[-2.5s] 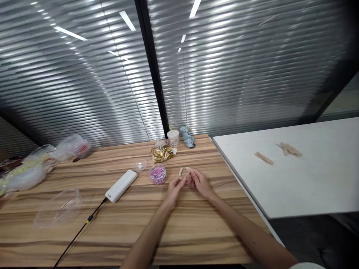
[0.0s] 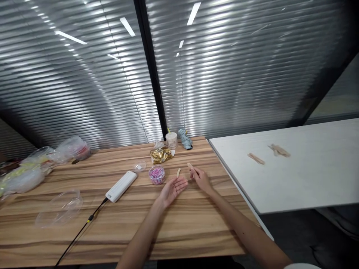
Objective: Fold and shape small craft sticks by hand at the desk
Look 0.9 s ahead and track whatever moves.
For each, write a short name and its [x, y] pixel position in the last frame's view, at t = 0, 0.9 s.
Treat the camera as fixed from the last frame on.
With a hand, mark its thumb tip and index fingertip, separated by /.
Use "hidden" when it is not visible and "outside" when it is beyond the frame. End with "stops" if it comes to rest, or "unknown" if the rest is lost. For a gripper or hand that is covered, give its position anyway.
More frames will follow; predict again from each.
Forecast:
right hand: [192, 169]/[189, 175] [180, 183]/[176, 179]

